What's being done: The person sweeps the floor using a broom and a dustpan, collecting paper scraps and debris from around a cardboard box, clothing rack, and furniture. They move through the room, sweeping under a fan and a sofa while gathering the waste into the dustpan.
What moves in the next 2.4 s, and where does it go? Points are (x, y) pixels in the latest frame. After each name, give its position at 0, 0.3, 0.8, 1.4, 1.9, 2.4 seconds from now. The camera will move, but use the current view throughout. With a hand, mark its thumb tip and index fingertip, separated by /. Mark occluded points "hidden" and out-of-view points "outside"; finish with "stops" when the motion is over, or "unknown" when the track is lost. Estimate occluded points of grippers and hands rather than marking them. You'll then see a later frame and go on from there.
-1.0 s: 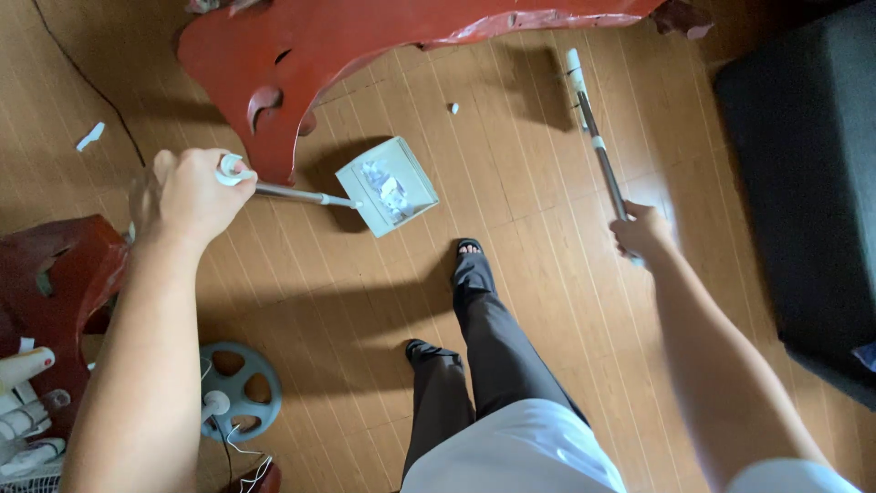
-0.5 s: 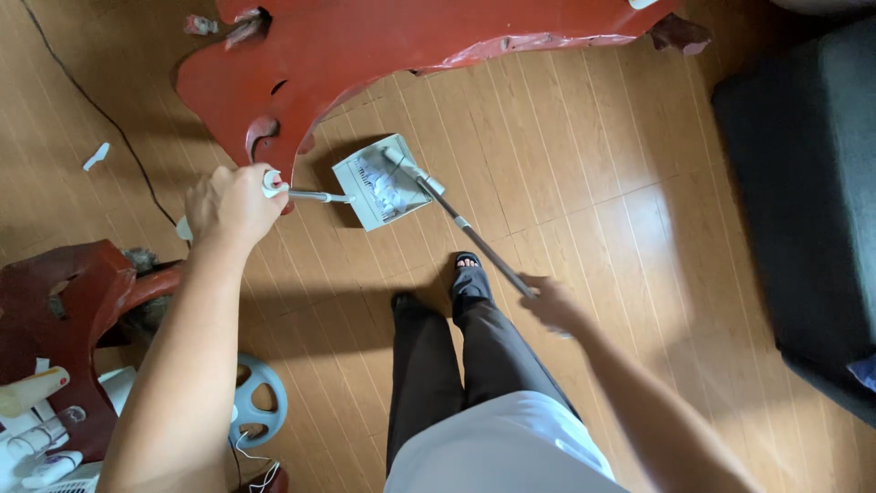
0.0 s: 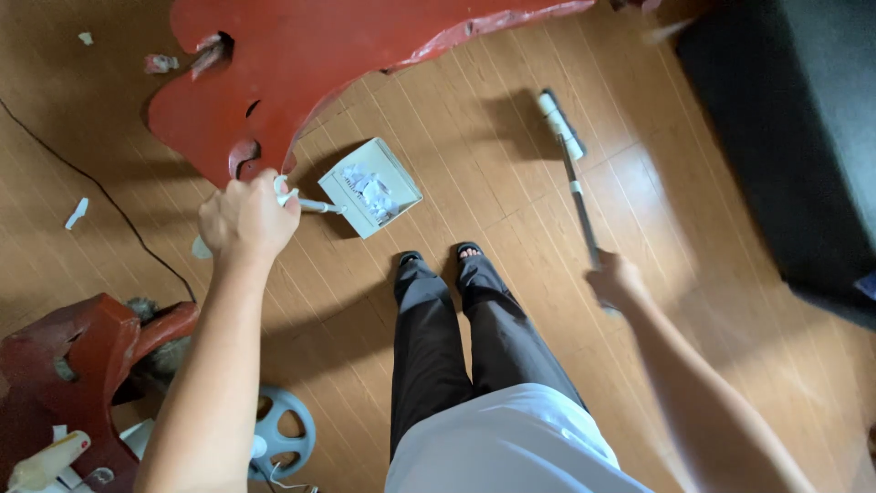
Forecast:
long-handled white dustpan: (368, 188) (353, 196) (405, 198) (612, 63) (636, 24) (609, 35)
broom with metal handle and white head: (574, 182) (451, 237) (538, 229) (720, 122) (621, 112) (698, 91)
left hand: (296, 200)/(280, 194) (296, 206)/(277, 191) (298, 185)/(280, 177) (515, 27)/(495, 13) outside/(539, 1) (496, 51)/(479, 46)
right hand: (587, 275)/(593, 253) (489, 322)/(489, 304) (562, 351)/(568, 329) (726, 221)/(730, 210) (666, 199)/(660, 180) (750, 196)/(747, 171)

